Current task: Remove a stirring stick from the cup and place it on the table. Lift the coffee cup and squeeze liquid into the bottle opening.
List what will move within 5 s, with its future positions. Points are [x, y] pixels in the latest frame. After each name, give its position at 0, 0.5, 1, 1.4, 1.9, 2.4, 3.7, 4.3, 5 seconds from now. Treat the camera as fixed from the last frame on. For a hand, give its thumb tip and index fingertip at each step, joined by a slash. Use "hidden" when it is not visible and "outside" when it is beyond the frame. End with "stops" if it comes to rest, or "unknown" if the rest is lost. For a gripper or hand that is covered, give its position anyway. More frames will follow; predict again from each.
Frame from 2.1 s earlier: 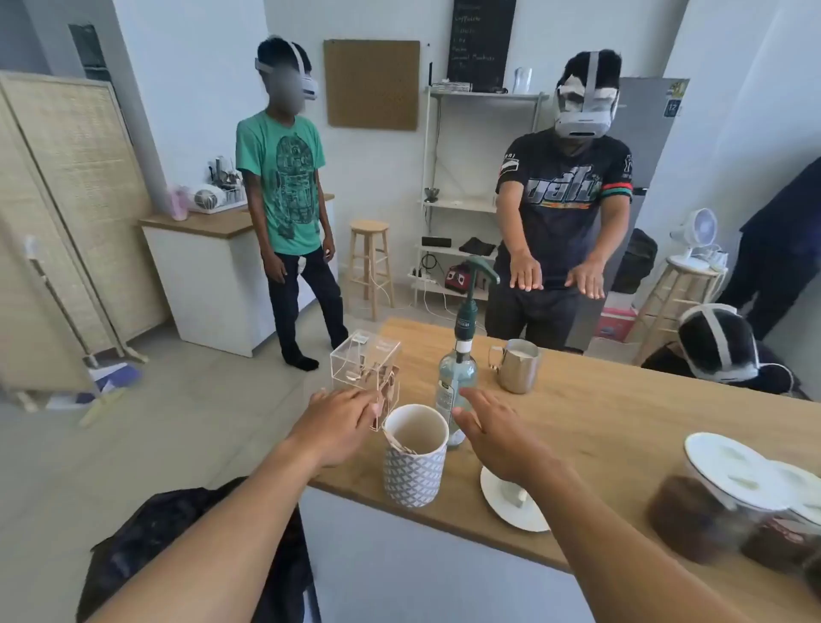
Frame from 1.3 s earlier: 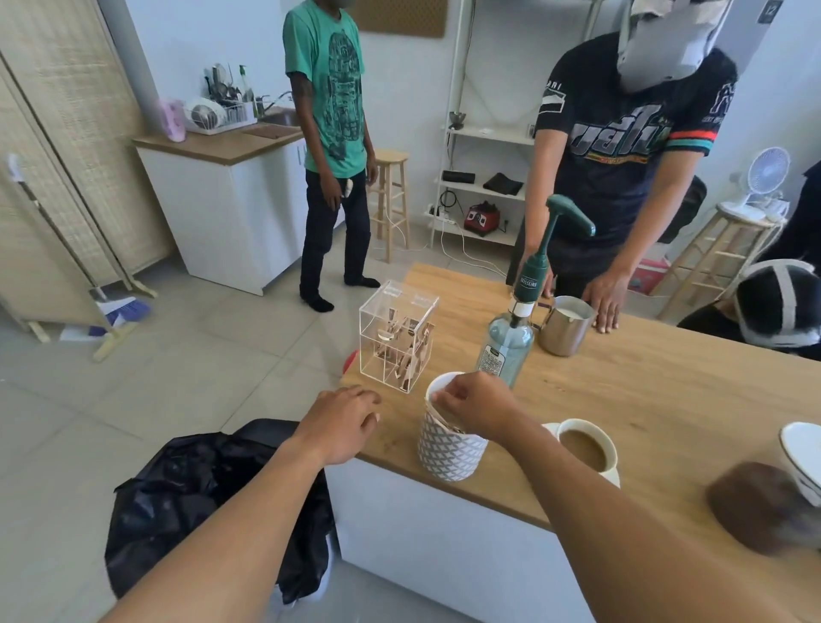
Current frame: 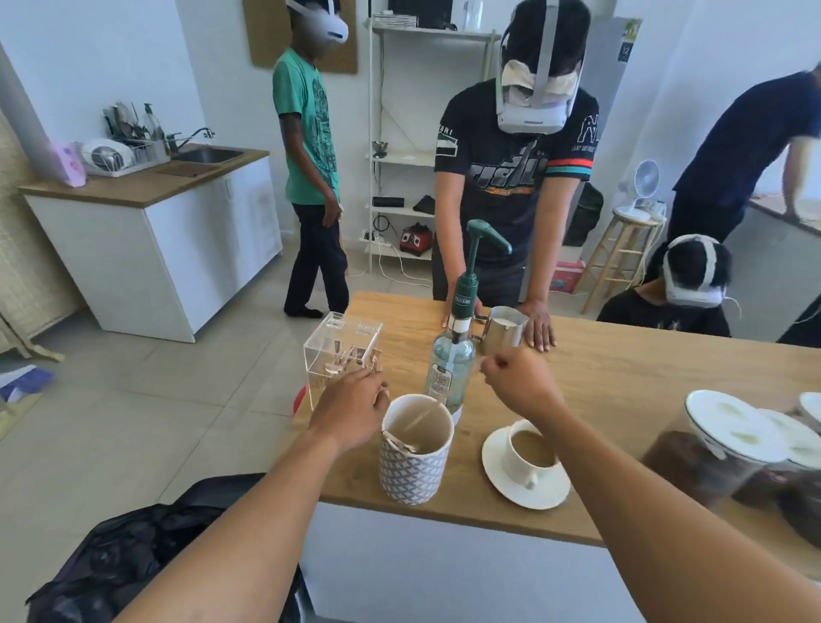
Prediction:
wooden stirring stick: [461, 426] [549, 433] [642, 440] [602, 459] [568, 467] [561, 469] stops
left hand: [383, 386]/[388, 385] [479, 382]/[483, 384] [529, 430]/[531, 430] [514, 455]/[516, 462] [502, 474]/[499, 470] [504, 477]/[497, 467] [498, 476]/[490, 458] [524, 480]/[508, 429] [532, 485]/[522, 433]
right hand: [489, 361]/[491, 383] [636, 385]/[622, 393] [679, 479]/[673, 479] [634, 509]/[627, 503] [594, 513]/[589, 507] [574, 516]/[576, 510] [600, 497]/[588, 501] [559, 484]/[560, 441] [543, 483]/[538, 435]

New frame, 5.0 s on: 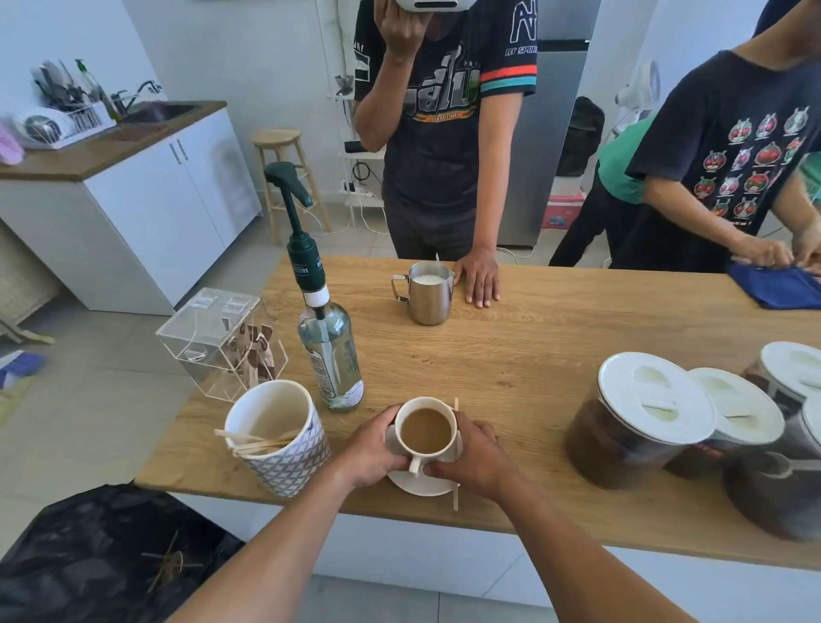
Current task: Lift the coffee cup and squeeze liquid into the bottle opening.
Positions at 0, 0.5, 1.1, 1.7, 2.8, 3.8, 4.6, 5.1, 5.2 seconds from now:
white coffee cup: [426, 434] [426, 431] [398, 367] [339, 309] [339, 295] [326, 275] [320, 265] stops
left hand: [418, 470]/[418, 411] [419, 464]/[416, 406] [385, 408]/[389, 355] [315, 348]/[331, 296] [320, 132]/[310, 174] [301, 181]/[316, 201] stops
right hand: [421, 471]/[434, 412] [418, 471]/[429, 414] [393, 413]/[412, 348] [326, 354]/[355, 284] [315, 338]/[346, 257] [301, 316]/[335, 244] [297, 306]/[330, 235] stops

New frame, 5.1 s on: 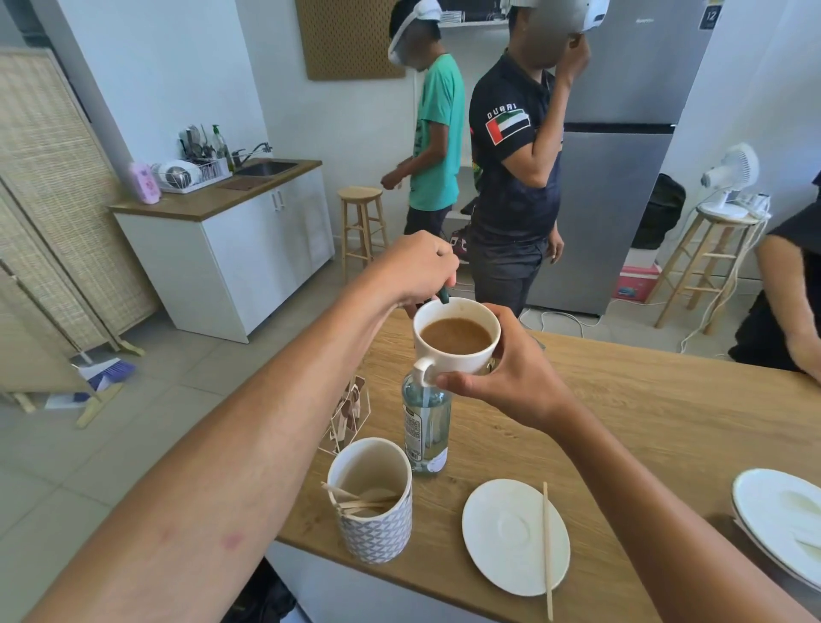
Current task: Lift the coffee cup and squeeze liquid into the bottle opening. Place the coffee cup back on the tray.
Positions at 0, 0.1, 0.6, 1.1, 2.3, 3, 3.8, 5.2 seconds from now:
white coffee cup: [455, 342] [457, 341] [458, 347] [464, 347] [530, 405] [545, 460] [519, 497] [519, 519]
left hand: [446, 258]/[452, 285] [447, 258]/[453, 285] [448, 259]/[458, 282] [454, 245]/[454, 265] [483, 416]/[489, 386] [529, 491]/[540, 421] [508, 533]/[504, 463] [513, 555]/[508, 483]
right hand: [434, 380]/[463, 310] [434, 380]/[463, 310] [438, 386]/[468, 316] [440, 387]/[473, 316] [513, 450]/[539, 377] [538, 511]/[548, 422] [532, 542]/[522, 478] [534, 557]/[528, 496]

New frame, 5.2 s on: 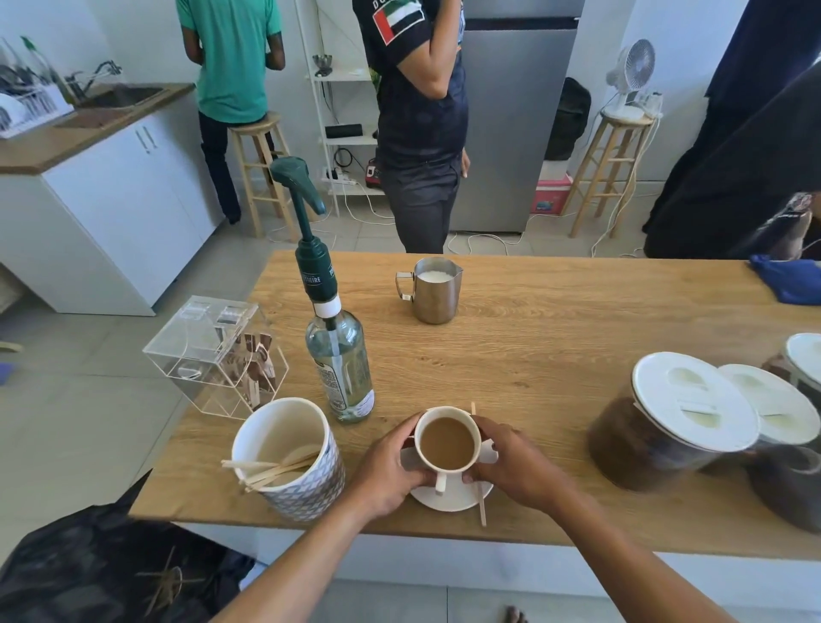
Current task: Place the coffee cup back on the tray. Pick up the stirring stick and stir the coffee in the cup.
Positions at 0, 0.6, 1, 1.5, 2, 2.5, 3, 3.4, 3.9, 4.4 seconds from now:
wooden stirring stick: [478, 466] [478, 466] [478, 466] [478, 466] [477, 469] [478, 467] [508, 448] [487, 400] [476, 420] [471, 411]
left hand: [444, 479]/[433, 412] [439, 479]/[422, 416] [408, 461]/[397, 419] [411, 467]/[395, 432] stops
right hand: [463, 476]/[453, 421] [464, 475]/[460, 417] [497, 448]/[490, 428] [489, 430]/[486, 425] [469, 403]/[477, 415] [470, 402]/[477, 419] [506, 384]/[508, 400] [525, 348]/[527, 352] [487, 400]/[493, 397] [486, 402]/[478, 408]

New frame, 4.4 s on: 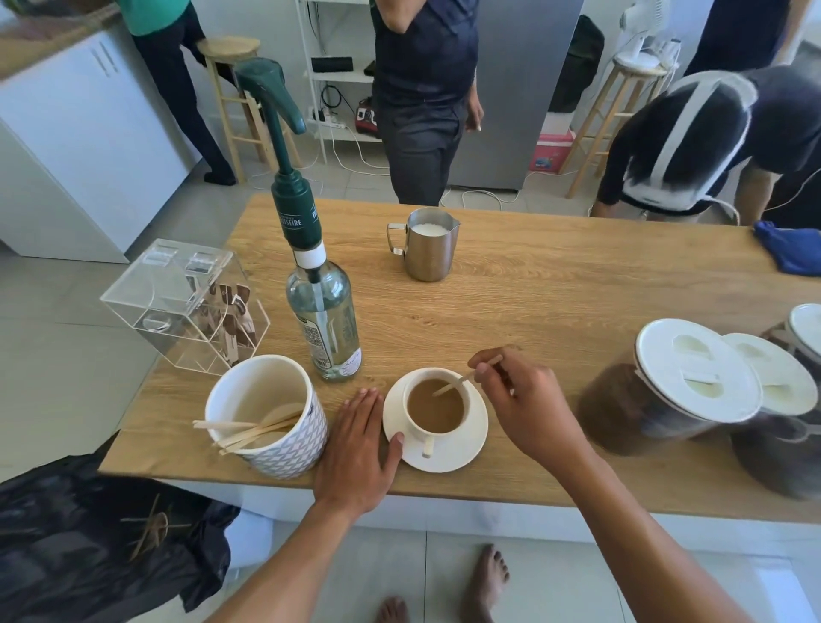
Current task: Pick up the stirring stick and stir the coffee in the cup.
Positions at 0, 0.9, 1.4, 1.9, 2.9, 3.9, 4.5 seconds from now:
wooden stirring stick: [467, 376] [461, 391] [462, 391] [462, 387] [478, 395] [471, 395] [477, 398]
right hand: [482, 367]/[473, 373] [475, 375]/[465, 386] [480, 376]/[468, 388] [482, 374]/[472, 384] [496, 381]/[483, 389] stops

